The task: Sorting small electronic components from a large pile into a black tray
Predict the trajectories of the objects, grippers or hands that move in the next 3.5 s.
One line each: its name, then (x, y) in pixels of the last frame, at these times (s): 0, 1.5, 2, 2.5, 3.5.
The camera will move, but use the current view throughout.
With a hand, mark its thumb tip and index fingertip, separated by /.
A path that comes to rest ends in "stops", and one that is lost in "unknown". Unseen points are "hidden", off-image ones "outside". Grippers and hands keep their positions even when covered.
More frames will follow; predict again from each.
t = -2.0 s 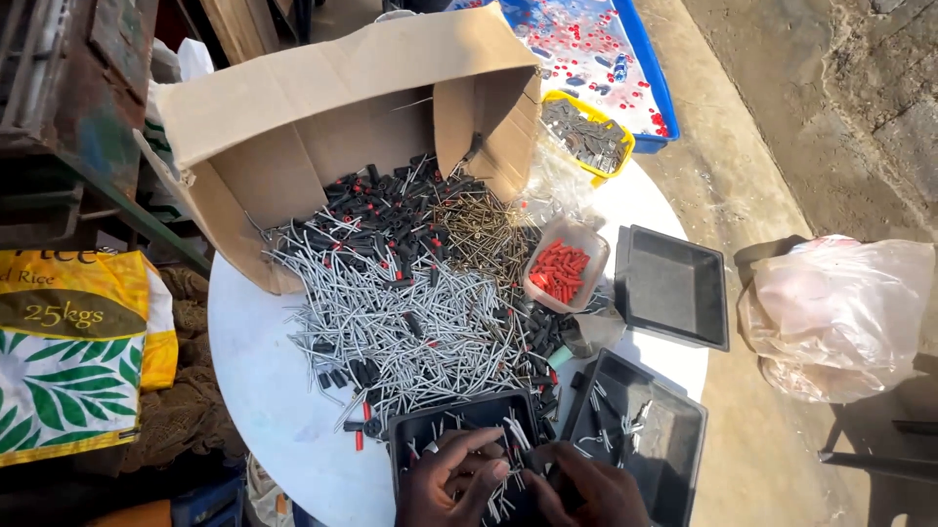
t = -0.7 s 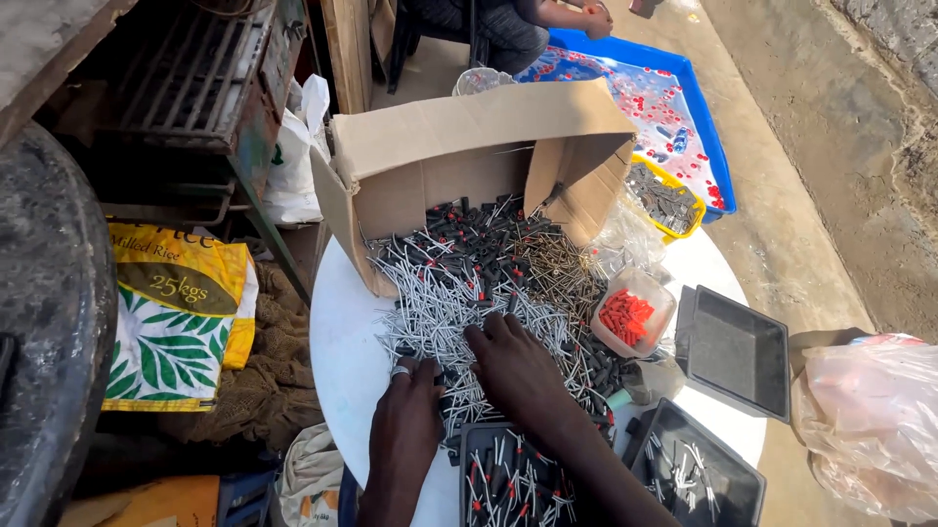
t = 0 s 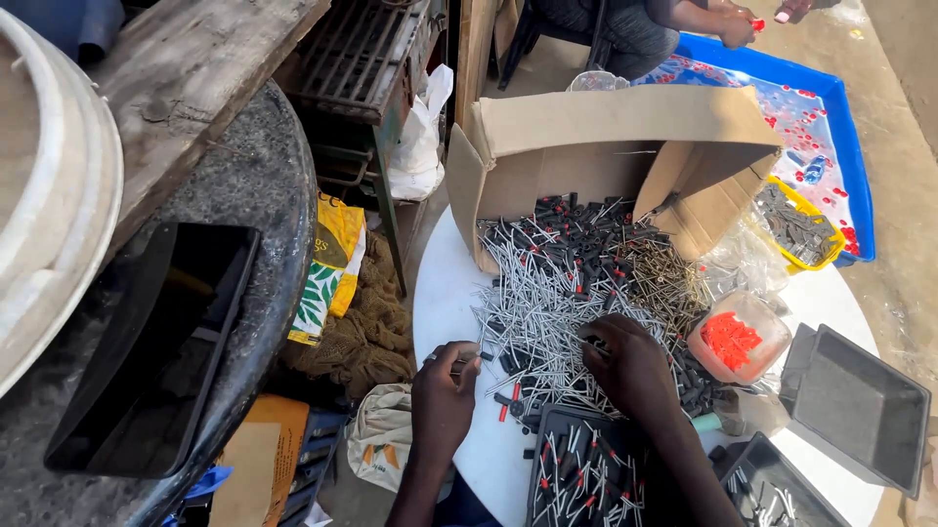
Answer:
black connector with white wires: (459, 367) (464, 341) (524, 376) (598, 420) (566, 473)
short white wire: hidden (693, 434) (662, 466) (636, 494) hidden
left hand: (476, 363)/(480, 354) (480, 334)/(476, 329) (487, 368)/(496, 351) (602, 424)/(598, 418) (570, 462)/(577, 467)
right hand: (584, 349)/(578, 334) (704, 460)/(684, 455) unknown

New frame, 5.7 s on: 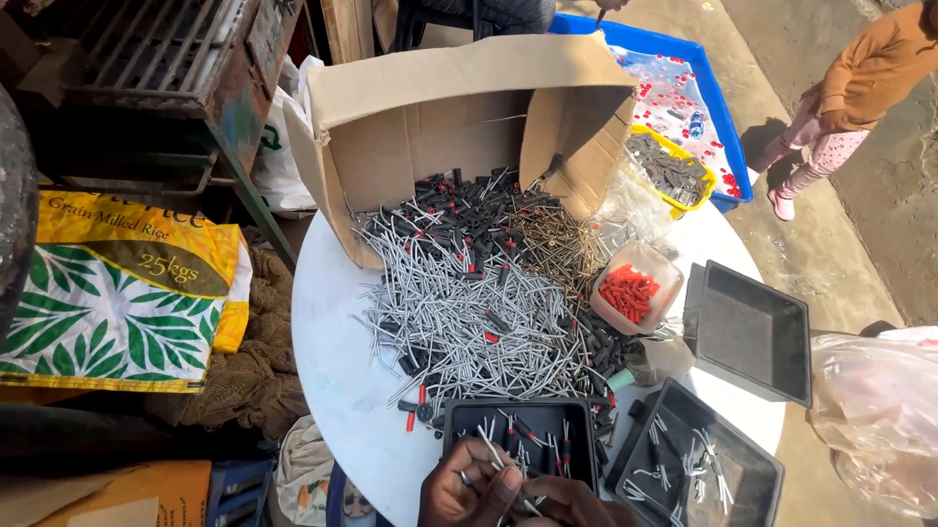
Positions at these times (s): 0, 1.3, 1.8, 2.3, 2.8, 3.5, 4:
black connector with white wires: (509, 477) (485, 473) (493, 472) (499, 479) (493, 479) (494, 505) (512, 496)
short white wire: hidden (580, 381) (543, 506) (551, 518) (528, 504) hidden hidden
left hand: (518, 472)/(510, 471) (479, 458)/(482, 464) (485, 457)/(489, 465) (498, 467)/(497, 471) (494, 469)/(485, 469) (506, 506)/(497, 500) (522, 509)/(516, 509)

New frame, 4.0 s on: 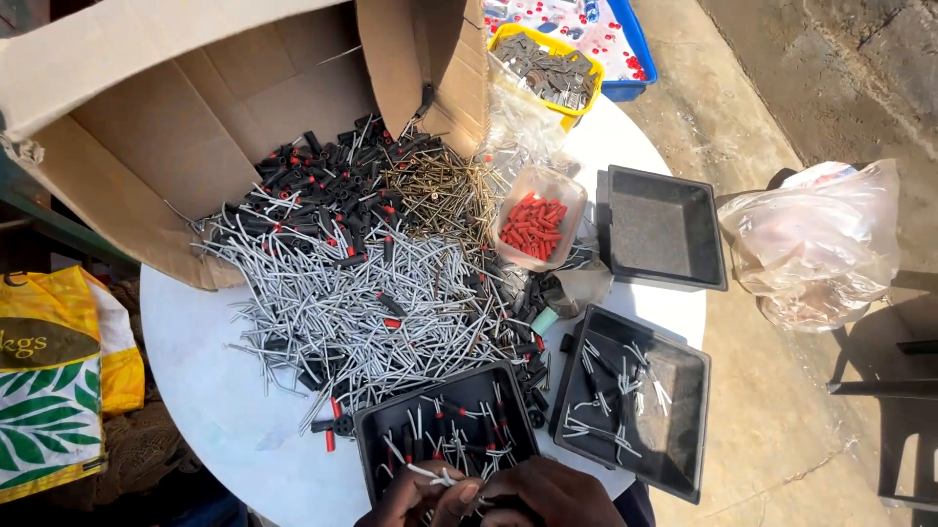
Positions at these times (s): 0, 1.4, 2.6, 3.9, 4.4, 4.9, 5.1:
black connector with white wires: hidden hidden hidden (368, 437) (435, 453) (425, 481) (420, 478)
right hand: (491, 501)/(481, 497) (472, 341)/(463, 328) (486, 315)/(496, 316) unknown

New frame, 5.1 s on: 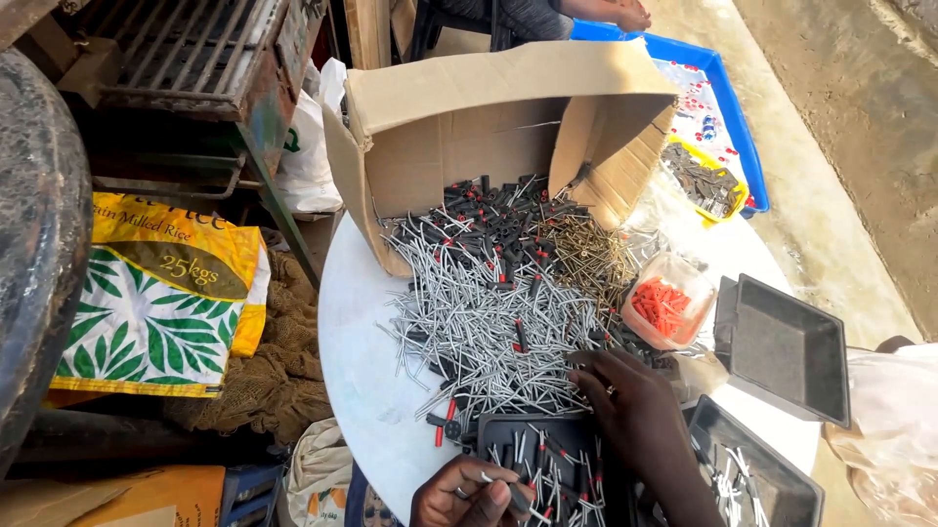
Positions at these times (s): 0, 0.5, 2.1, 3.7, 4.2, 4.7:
black connector with white wires: (519, 498) (515, 495) (541, 509) (541, 490) (517, 502) (525, 502)
left hand: (506, 486)/(511, 480) (505, 479)/(511, 475) (538, 497)/(538, 496) (528, 470)/(528, 482) (506, 496)/(509, 486) (516, 490)/(510, 493)
right hand: (575, 377)/(569, 366) (560, 364)/(571, 367) unknown

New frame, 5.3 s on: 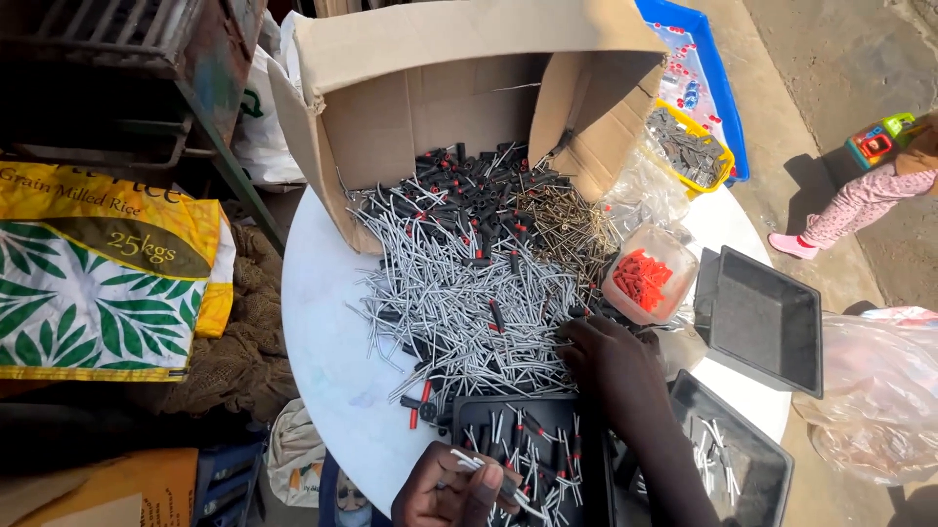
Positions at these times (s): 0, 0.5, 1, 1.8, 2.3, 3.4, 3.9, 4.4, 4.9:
black connector with white wires: (501, 483) (512, 467) (521, 465) (521, 479) (535, 475) (543, 484) (574, 502) hidden hidden
left hand: (495, 460)/(496, 476) (497, 452)/(493, 462) (505, 446)/(507, 456) (524, 460)/(519, 463) (542, 468)/(537, 472) (548, 473)/(540, 479) (587, 518)/(584, 502) (538, 500)/(544, 467) (456, 461)/(469, 440)
right hand: (563, 351)/(561, 336) (606, 373)/(600, 363) (592, 519)/(582, 486) (553, 501)/(557, 509) (567, 516)/(572, 508) (579, 522)/(568, 499) outside/(583, 493) (779, 485)/(771, 471) (598, 371)/(596, 364)

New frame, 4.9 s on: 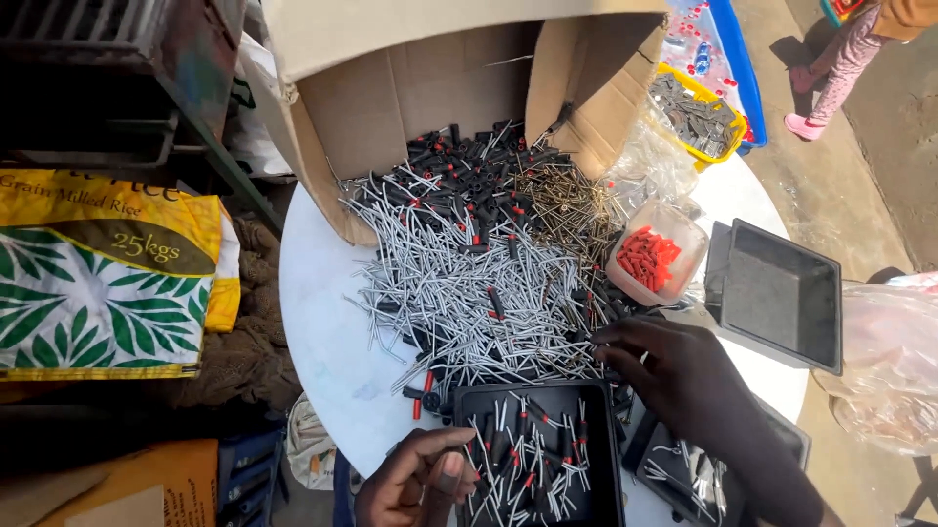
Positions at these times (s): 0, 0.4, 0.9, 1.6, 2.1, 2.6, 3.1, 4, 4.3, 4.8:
short white wire: hidden hidden (562, 273) (586, 289) (653, 354) (550, 466) (552, 465) hidden hidden hidden
black connector with white wires: hidden hidden hidden hidden hidden (513, 410) (524, 436) (506, 469) (506, 471) (499, 450)
left hand: (454, 454)/(468, 431) (437, 448)/(458, 430) (436, 441)/(456, 427) (389, 373)/(396, 353) (387, 360)/(400, 325) (508, 413)/(514, 401) (515, 431)/(512, 415) (489, 455)/(496, 452) (489, 454)/(494, 453) (481, 432)/(490, 432)
right hand: (598, 358)/(596, 351) (527, 341)/(531, 311) (575, 287)/(567, 272) (593, 304)/(573, 282) (645, 380)/(634, 347) (558, 493)/(555, 505) (564, 494)/outside (569, 393)/(571, 397) (559, 362)/(574, 370) (569, 473)/(563, 480)

